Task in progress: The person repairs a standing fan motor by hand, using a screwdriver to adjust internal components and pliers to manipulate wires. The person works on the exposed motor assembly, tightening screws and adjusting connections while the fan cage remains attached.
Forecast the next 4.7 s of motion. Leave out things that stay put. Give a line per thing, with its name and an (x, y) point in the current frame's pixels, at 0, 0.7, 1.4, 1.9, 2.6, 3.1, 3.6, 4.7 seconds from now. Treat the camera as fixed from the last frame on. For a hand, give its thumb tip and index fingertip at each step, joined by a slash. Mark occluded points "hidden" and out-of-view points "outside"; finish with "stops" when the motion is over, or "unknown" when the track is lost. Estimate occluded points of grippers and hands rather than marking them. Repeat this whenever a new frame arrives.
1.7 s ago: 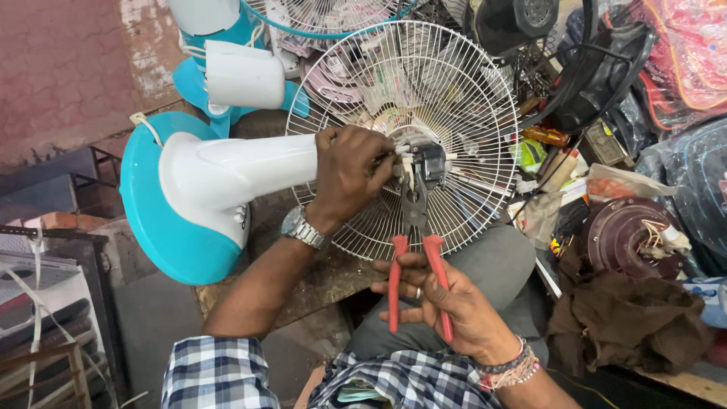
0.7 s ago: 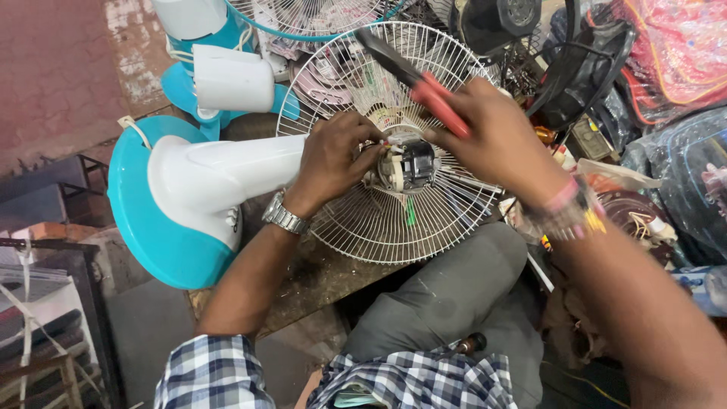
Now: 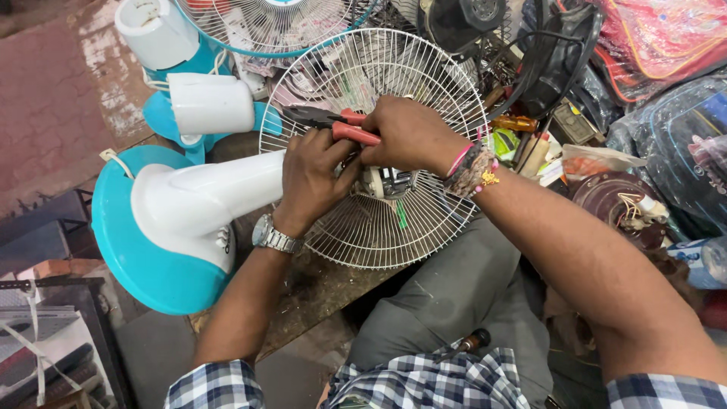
red-handled pliers: (341, 125) (339, 129) (382, 207) (361, 216) stops
left hand: (360, 163)/(356, 146) (355, 163)/(353, 156) (350, 163)/(345, 158) (345, 164)/(340, 157) (392, 143)/(362, 142) (379, 143)/(375, 150) (373, 140)/(376, 142) (389, 151)/(379, 147)
right hand: (371, 160)/(369, 143) (372, 164)/(378, 149) (390, 263)/(374, 241) (367, 260)/(352, 227) (370, 257)/(355, 224) (373, 249)/(363, 230) (374, 235)/(366, 239) (374, 238)/(345, 219)

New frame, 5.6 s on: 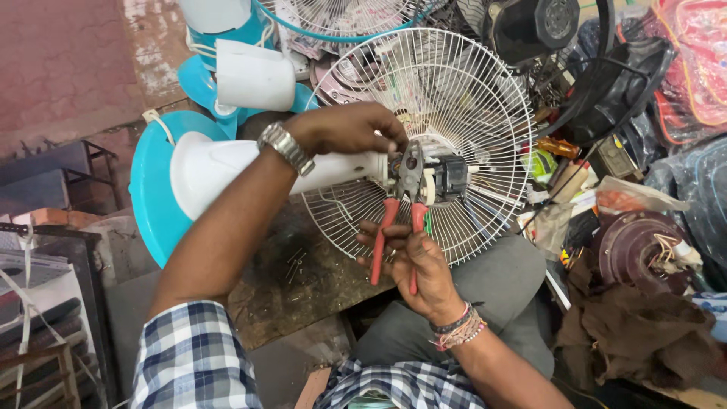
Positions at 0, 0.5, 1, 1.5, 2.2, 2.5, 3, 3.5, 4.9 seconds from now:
left hand: (399, 156)/(407, 152) (392, 161)/(409, 153) (411, 149)/(410, 156) (423, 148)/(422, 141) (415, 130)/(415, 130) (399, 165)/(406, 153) (396, 164)/(397, 165) (417, 145)/(412, 155) (437, 152)/(412, 147)

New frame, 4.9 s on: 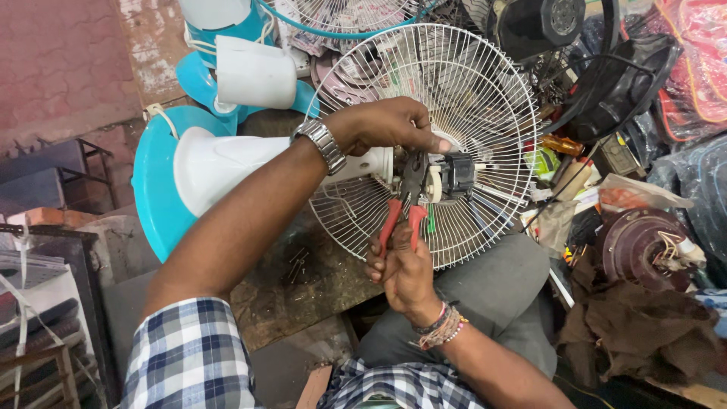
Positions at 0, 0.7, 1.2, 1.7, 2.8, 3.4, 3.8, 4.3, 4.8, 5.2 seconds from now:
red-handled pliers: (406, 209) (433, 251) (441, 256) (444, 262) (486, 146) (478, 146) (481, 148) (461, 133) (460, 136) (464, 140)
left hand: (443, 152)/(418, 147) (406, 157)/(410, 149) (410, 147)/(401, 146) (406, 163)/(397, 156) (406, 157)/(399, 149) (405, 156)/(401, 149) (410, 156)/(403, 146) (406, 158)/(394, 155) (407, 159)/(399, 164) (410, 157)/(403, 160)
right hand: (415, 229)/(389, 232) (425, 275)/(424, 259) (431, 280)/(428, 267) (439, 297)/(447, 275) (528, 168)/(510, 140) (508, 168)/(512, 133) (524, 172)/(516, 144) (515, 153)/(467, 142) (505, 147)/(483, 125) (498, 162)/(476, 136)

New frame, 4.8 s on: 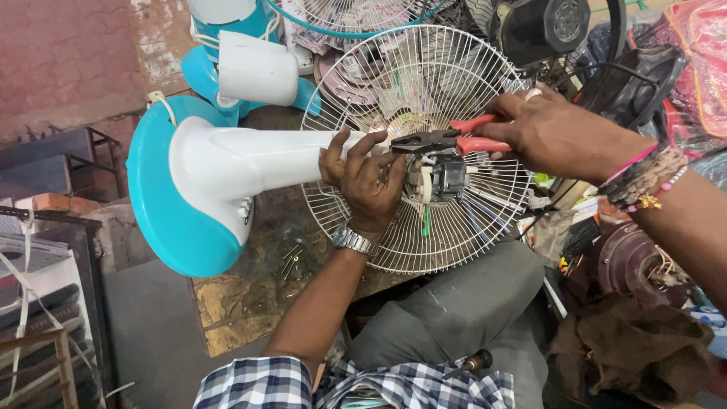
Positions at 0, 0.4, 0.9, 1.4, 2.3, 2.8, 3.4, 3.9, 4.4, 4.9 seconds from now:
red-handled pliers: (459, 136) (463, 140) (505, 174) (505, 240) (523, 226) stops
left hand: (404, 158)/(397, 163) (408, 156)/(400, 159) (413, 156)/(407, 132) (369, 134)/(370, 93) (406, 156)/(404, 145) (404, 159)/(402, 154) (394, 158)/(393, 154) (294, 215)/(284, 213) (362, 169)/(362, 151) (405, 121)/(394, 126)
right hand: (504, 148)/(482, 126) (496, 164)/(475, 136) (496, 208)/(497, 180) (484, 249)/(485, 234) (499, 240)/(496, 227) (501, 242)/(497, 229) (502, 244)/(500, 230) (501, 242)/(499, 228) stops

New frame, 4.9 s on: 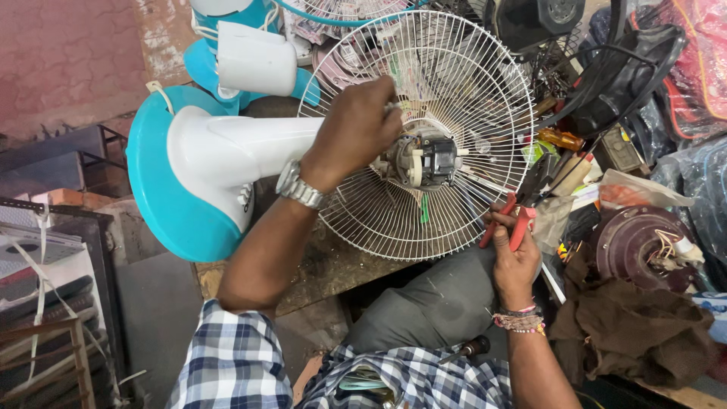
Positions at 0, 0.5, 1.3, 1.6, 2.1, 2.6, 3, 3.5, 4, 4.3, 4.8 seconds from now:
red-handled pliers: (519, 208) (521, 209) (540, 204) (564, 209) (539, 173) (551, 189) stops
dark-handled screwdriver: (467, 349) (467, 349) (467, 349) (467, 349) (467, 349) (467, 349) (463, 350) (492, 259) (453, 243) (453, 244) (444, 243)
left hand: (399, 107)/(389, 112) (355, 110)/(351, 103) (395, 165)/(378, 153) (376, 148)/(380, 130) (375, 138)/(365, 126) (381, 118)/(367, 123) (416, 198)/(422, 121) (436, 170)/(448, 121) (439, 165)/(444, 115) (436, 166)/(441, 116) (433, 172)/(440, 118)
right hand: (499, 225)/(496, 214) (499, 227)/(496, 216) (530, 222)/(512, 220) (556, 242)/(573, 229) (535, 201)/(543, 171) (465, 336)/(471, 320) (472, 362)/(470, 340) (487, 288)/(484, 266) (445, 261)/(450, 236) (446, 261)/(451, 237) (438, 257)/(443, 234)

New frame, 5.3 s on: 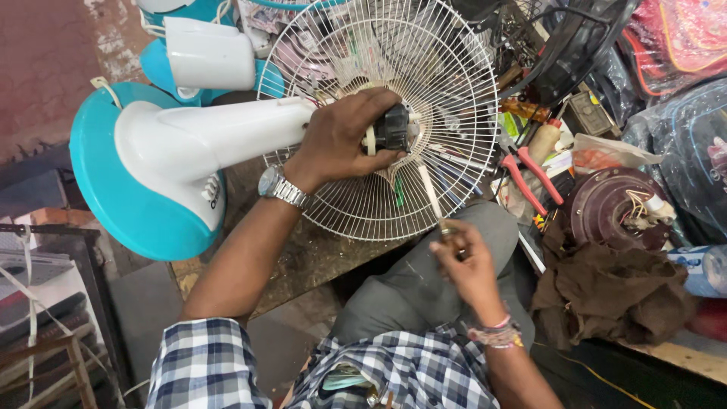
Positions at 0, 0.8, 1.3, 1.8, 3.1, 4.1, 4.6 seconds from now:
dark-handled screwdriver: (441, 223) (453, 189) (473, 166) (474, 178) (392, 196) (424, 193) (434, 198)
left hand: (400, 155)/(398, 100) (403, 153)/(399, 98) (400, 156)/(399, 105) (392, 172)/(389, 86) (390, 179)/(379, 88) (379, 177)/(379, 78) (351, 135)/(355, 109)
right hand: (437, 241)/(444, 222) (451, 196)/(453, 181) (468, 176)/(471, 157) (466, 194)/(472, 178) (400, 199)/(401, 183) (409, 201)/(416, 181) (418, 202)/(423, 188)

